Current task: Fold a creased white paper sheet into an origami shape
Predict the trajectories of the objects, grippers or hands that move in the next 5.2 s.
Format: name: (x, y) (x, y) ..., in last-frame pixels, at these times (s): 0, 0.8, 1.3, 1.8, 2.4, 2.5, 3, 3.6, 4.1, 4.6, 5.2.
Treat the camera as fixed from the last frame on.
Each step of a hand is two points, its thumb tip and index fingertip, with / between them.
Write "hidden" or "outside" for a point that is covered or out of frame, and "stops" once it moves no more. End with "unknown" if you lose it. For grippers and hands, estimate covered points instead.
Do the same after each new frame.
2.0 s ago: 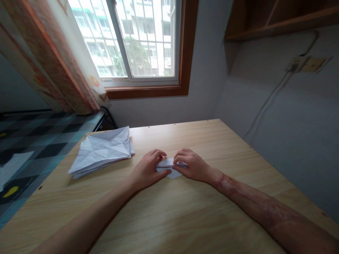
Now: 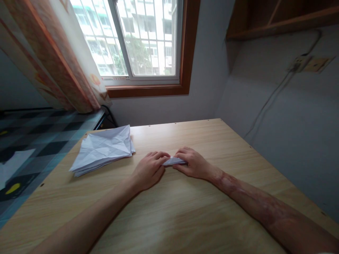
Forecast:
left hand: (164, 166)/(172, 163) (168, 165)/(174, 164) (171, 167)/(173, 166) (168, 165)/(169, 165) (168, 165)/(171, 160) (168, 164)/(171, 162) (168, 165)/(171, 158) (170, 167)/(171, 165) (170, 165)/(170, 166) (170, 164)/(170, 165) (168, 163)/(167, 161)
right hand: (174, 167)/(174, 164) (177, 164)/(174, 163) (174, 166)/(177, 166) (176, 164)/(174, 154) (177, 163)/(171, 160) (176, 162)/(171, 162) (177, 158)/(175, 159) (176, 164)/(173, 165) (174, 169)/(174, 164) (175, 163)/(176, 165) (176, 164)/(175, 164)

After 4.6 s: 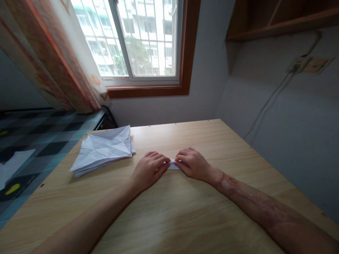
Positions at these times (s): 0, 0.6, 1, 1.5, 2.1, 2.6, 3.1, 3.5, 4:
folded white origami paper: (173, 164) (172, 165) (172, 167) (171, 157) (171, 158) (172, 160) stops
left hand: (170, 164)/(170, 166) (168, 164)/(167, 161) (170, 166)/(170, 168) (165, 159)/(164, 146) (170, 160)/(168, 160) (172, 161)/(170, 162) (172, 161)/(169, 161) (171, 159)/(168, 157) (168, 156)/(163, 155)
right hand: (175, 164)/(177, 165) (176, 164)/(175, 165) (176, 164)/(174, 165) (177, 158)/(179, 160) (174, 159)/(176, 158) (172, 163)/(176, 161) (172, 160)/(175, 159) (173, 158)/(174, 149) (174, 165)/(170, 152)

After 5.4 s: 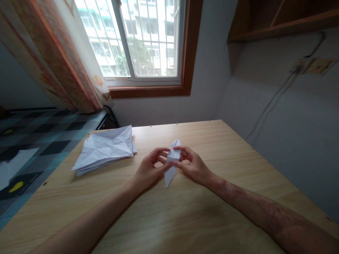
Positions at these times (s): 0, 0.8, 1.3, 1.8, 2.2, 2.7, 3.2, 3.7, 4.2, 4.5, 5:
folded white origami paper: (173, 162) (171, 156) (171, 162) (175, 162) (176, 164) (173, 154) (173, 155) (172, 153) (171, 155) (171, 156) (173, 157)
left hand: (173, 164)/(171, 153) (169, 158)/(166, 157) (169, 157)/(167, 158) (171, 162)/(175, 162) (172, 161)/(173, 156) (171, 160)/(166, 161) (173, 162)/(166, 164) (171, 160)/(167, 163) (171, 157)/(172, 162) (171, 159)/(172, 161) (172, 162)/(173, 163)
right hand: (173, 162)/(173, 150) (174, 159)/(171, 159) (175, 160)/(171, 166) (173, 161)/(177, 162) (176, 159)/(176, 154) (179, 152)/(181, 147) (180, 153)/(182, 151) (179, 155)/(180, 156) (172, 169)/(172, 170) (171, 171)/(170, 167) (175, 162)/(179, 145)

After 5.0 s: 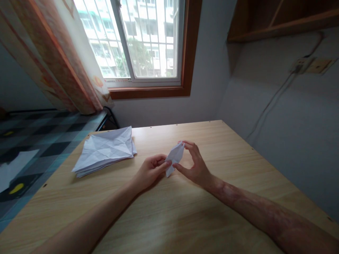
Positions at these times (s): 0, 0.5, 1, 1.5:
right hand: (175, 163)/(179, 146) (176, 163)/(179, 146) (173, 163)/(171, 162) (181, 155)/(179, 151)

